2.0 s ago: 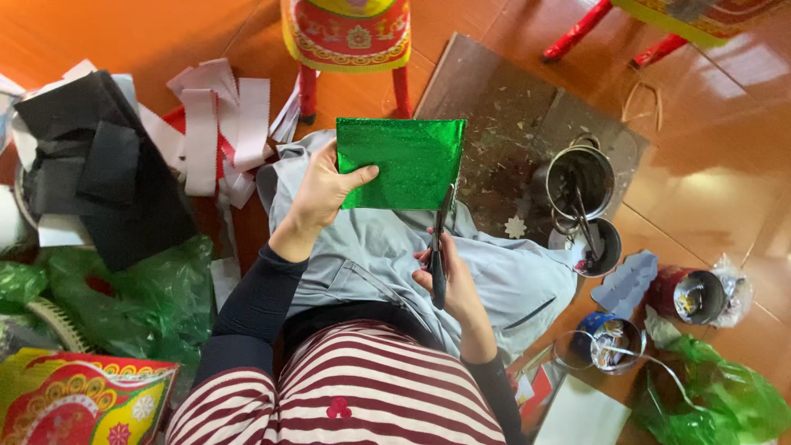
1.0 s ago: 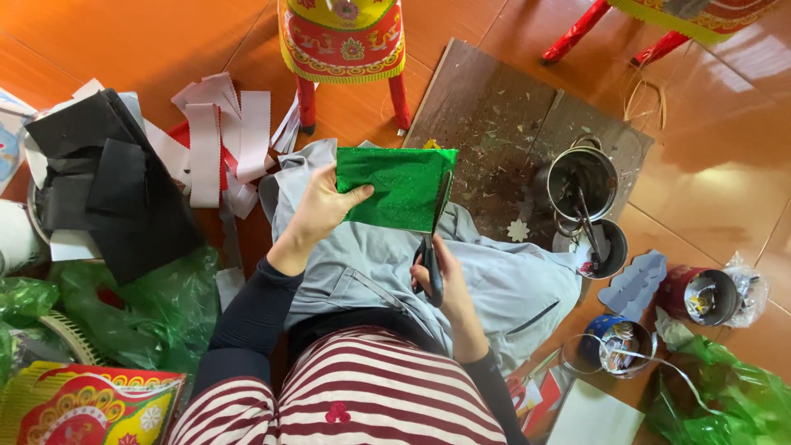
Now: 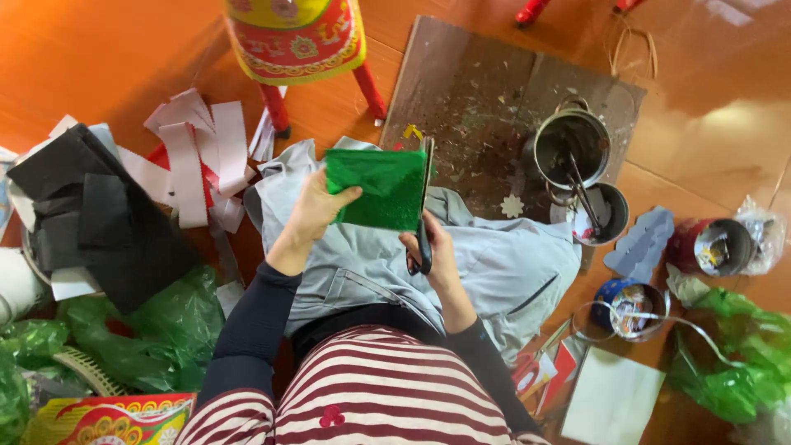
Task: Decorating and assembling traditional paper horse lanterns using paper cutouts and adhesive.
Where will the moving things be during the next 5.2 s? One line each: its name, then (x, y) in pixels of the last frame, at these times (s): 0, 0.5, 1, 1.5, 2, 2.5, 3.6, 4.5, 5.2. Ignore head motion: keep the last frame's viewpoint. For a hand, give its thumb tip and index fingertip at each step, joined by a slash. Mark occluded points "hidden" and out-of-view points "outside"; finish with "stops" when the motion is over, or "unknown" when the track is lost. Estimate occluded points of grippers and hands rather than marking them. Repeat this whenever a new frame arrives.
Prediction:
green foil paper stack: (376, 189) (532, 237) (602, 360) (601, 332) (614, 314) stops
black-handled scissors: (423, 216) (564, 270) (626, 396) (573, 312) hidden hidden hidden hidden hidden
green foil strip with white back: hidden (416, 139) (416, 139) (431, 169) (456, 188) (350, 165) (453, 188) (493, 140) (470, 150)
dark glue stick: (578, 183) (578, 183) (578, 183) (578, 183) (578, 183) (578, 183) (578, 183) (578, 183) (603, 170)
left hand: (361, 189)/(363, 171) (427, 225)/(438, 198) (435, 199)/(443, 174) (433, 186)/(434, 179) (438, 204)/(443, 209) (358, 178)/(370, 174) (439, 210)/(439, 212) (371, 194)/(372, 192) (384, 174)/(387, 175)
right hand: (403, 237)/(412, 208) (534, 262)/(567, 248) (592, 376)/(624, 383) (545, 313)/(582, 317) (524, 237)/(523, 231) (522, 193)/(524, 188) (453, 212)/(449, 192) (570, 130)/(564, 127) (585, 207)/(596, 196)

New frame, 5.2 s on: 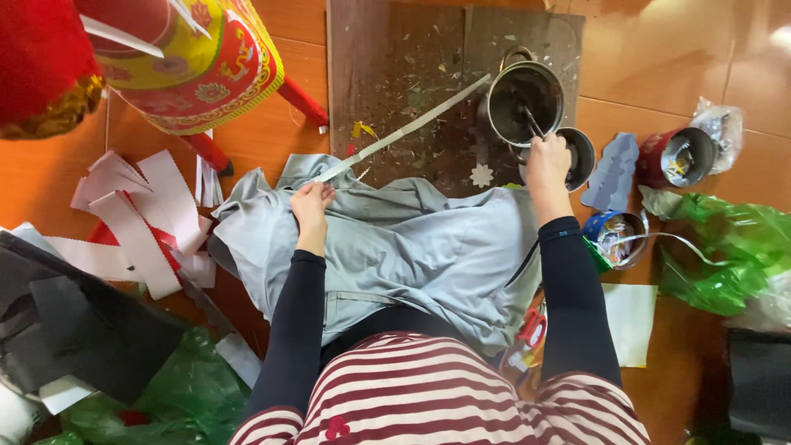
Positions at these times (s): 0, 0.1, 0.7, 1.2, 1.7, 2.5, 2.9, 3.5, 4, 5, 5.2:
green foil strip with white back: (405, 130) (403, 130) (400, 130) (398, 136) (394, 138) (391, 137) (375, 142) (378, 142) (377, 145) (376, 154) (367, 152)
dark glue stick: (534, 124) (530, 122) (478, 136) (392, 167) (435, 146) (463, 127) (462, 118) (313, 213) (316, 214) (564, 163) (564, 163)
left hand: (319, 181)/(323, 180) (319, 178)/(323, 178) (318, 178)/(303, 175) (317, 171)/(298, 171) (308, 175)/(307, 174) (289, 181)/(280, 186) (288, 175)/(284, 170) (285, 171)/(302, 166) (282, 172)/(304, 166) (305, 173)/(317, 166) (296, 173)/(322, 167)
right hand: (527, 164)/(534, 151) (536, 148)/(537, 148) (481, 162)/(475, 153) (425, 191)/(414, 177) (457, 175)/(450, 153) (471, 165)/(466, 141) (464, 162)/(470, 131) (360, 234)/(345, 217) (365, 235)/(349, 214) (336, 202)/(319, 179) (327, 200)/(307, 176)

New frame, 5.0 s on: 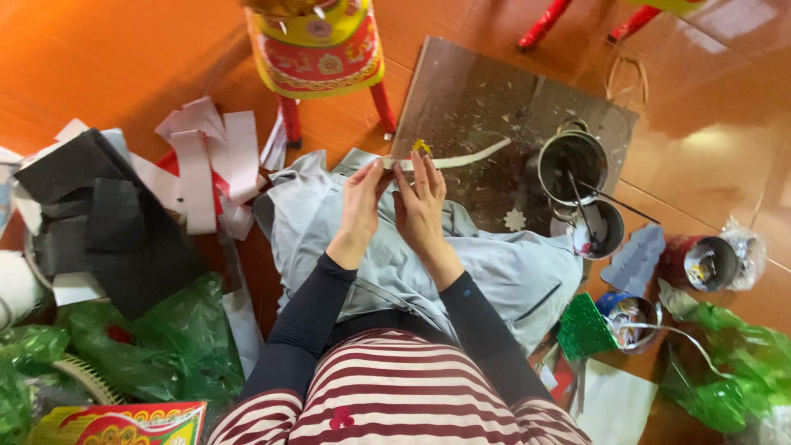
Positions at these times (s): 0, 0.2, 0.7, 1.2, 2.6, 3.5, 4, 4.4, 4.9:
green foil strip with white back: (445, 162) (435, 160) (403, 175) (322, 179) (332, 4) outside outside (321, 5) outside
left hand: (377, 162)/(388, 160) (371, 159)/(392, 162) (395, 169)/(392, 154) (255, 121)/(250, 119) outside outside outside outside outside
right hand: (399, 192)/(395, 166) (393, 187)/(387, 159) (406, 166)/(405, 159) (448, 190)/(448, 181) outside outside outside outside outside

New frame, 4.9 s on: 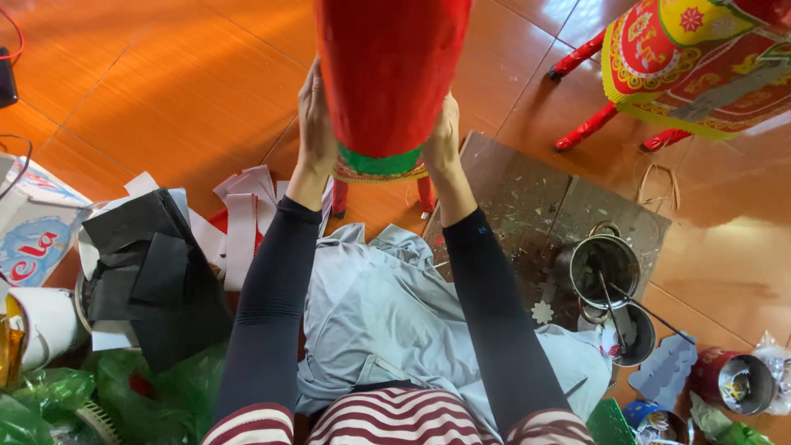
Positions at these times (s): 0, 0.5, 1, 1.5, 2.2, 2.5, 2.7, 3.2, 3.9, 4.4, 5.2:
green foil strip with white back: (381, 162) (372, 158) (380, 72) stops
bundle of thin white paper strips: (316, 217) (316, 217) (316, 217) (333, 173) (294, 174) (270, 195) (278, 248) (296, 282) (288, 287) (281, 292) (281, 292)
white paper strip tassel: hidden hidden hidden hidden hidden hidden hidden hidden (281, 256) (357, 292) (386, 273)
left hand: (317, 64)/(341, 47) (332, 89)/(309, 55) (283, 130)/(282, 122) (328, 205)/(320, 195) (322, 192)/(324, 189) (291, 217)/(292, 208) (271, 293)/(273, 270) (275, 310)/(268, 310) (297, 257)/(296, 255) (361, 287)/(359, 283) (393, 267)/(382, 259)
right hand: (434, 96)/(416, 75) (443, 67)/(405, 49) (483, 111)/(466, 91) (543, 306)/(530, 299) (505, 305)/(495, 299) (490, 300)/(480, 294) (463, 294)/(455, 289) (450, 291)/(445, 285) (455, 293)/(449, 287) (372, 299)/(372, 280) (401, 275)/(400, 263)

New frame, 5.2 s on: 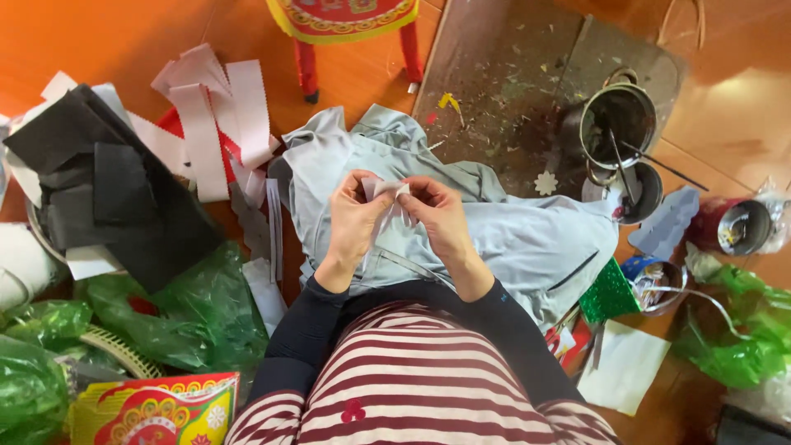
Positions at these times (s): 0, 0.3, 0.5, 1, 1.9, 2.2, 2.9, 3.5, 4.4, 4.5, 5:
white paper strip tassel: (386, 198) (411, 202) (429, 190) (450, 186) (404, 173) (413, 165) (467, 172) (456, 190) (299, 31) (324, 78) (375, 100)
white paper strip tassel: hidden hidden (452, 189) (456, 198) (548, 158) (564, 132) (530, 141) (490, 167) (482, 59) (471, 45) (448, 36)
left hand: (393, 190)/(380, 182) (306, 186)/(298, 176) (233, 258)/(228, 233) (449, 181)/(448, 164) (400, 158)/(402, 155) (409, 159)/(413, 148) (472, 159)/(478, 151) (462, 172)/(474, 159) (286, 8)/outside outside outside
right hand: (404, 198)/(401, 185) (428, 189)/(429, 182) (457, 184)/(455, 171) (458, 178)/(459, 177) (566, 118)/(567, 113) (573, 112)/(573, 104) (496, 174)/(489, 156) (491, 189)/(478, 171) (500, 16)/outside outside outside

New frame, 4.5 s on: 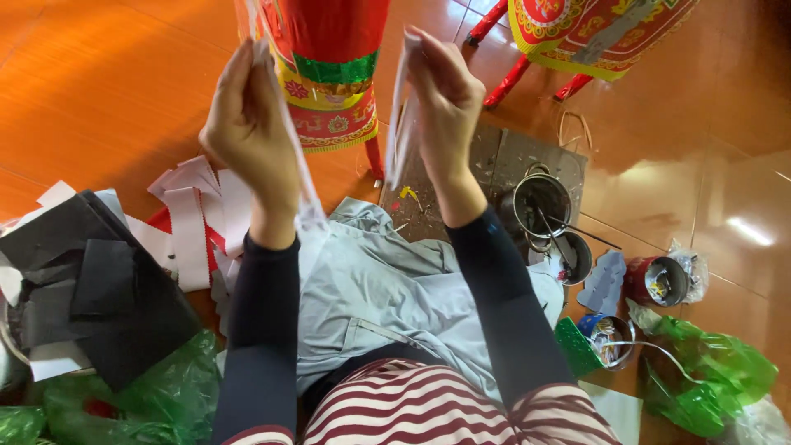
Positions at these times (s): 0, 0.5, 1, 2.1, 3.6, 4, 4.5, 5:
white paper strip tassel: (292, 142) (331, 156) (351, 140) (347, 104) hidden hidden hidden hidden
white paper strip tassel: (399, 117) (382, 112) (385, 95) (387, 107) hidden hidden hidden hidden
small white paper cutout: hidden hidden hidden hidden (548, 239) (556, 256) (538, 257) (502, 231)
left hand: (263, 65)/(250, 43) (289, 65)/(285, 28) (312, 80)/(300, 35) (310, 96)/(286, 38) (350, 247)/(350, 237) (356, 244)/(357, 238) (348, 246)/(349, 240) (415, 244)/(422, 225)
right hand: (412, 58)/(410, 33) (389, 48)/(396, 20) (416, 41)/(401, 20) (408, 63)/(395, 33) (562, 300)/(558, 304) (557, 265)/(558, 267) (535, 266)/(536, 264) (499, 263)/(500, 255)

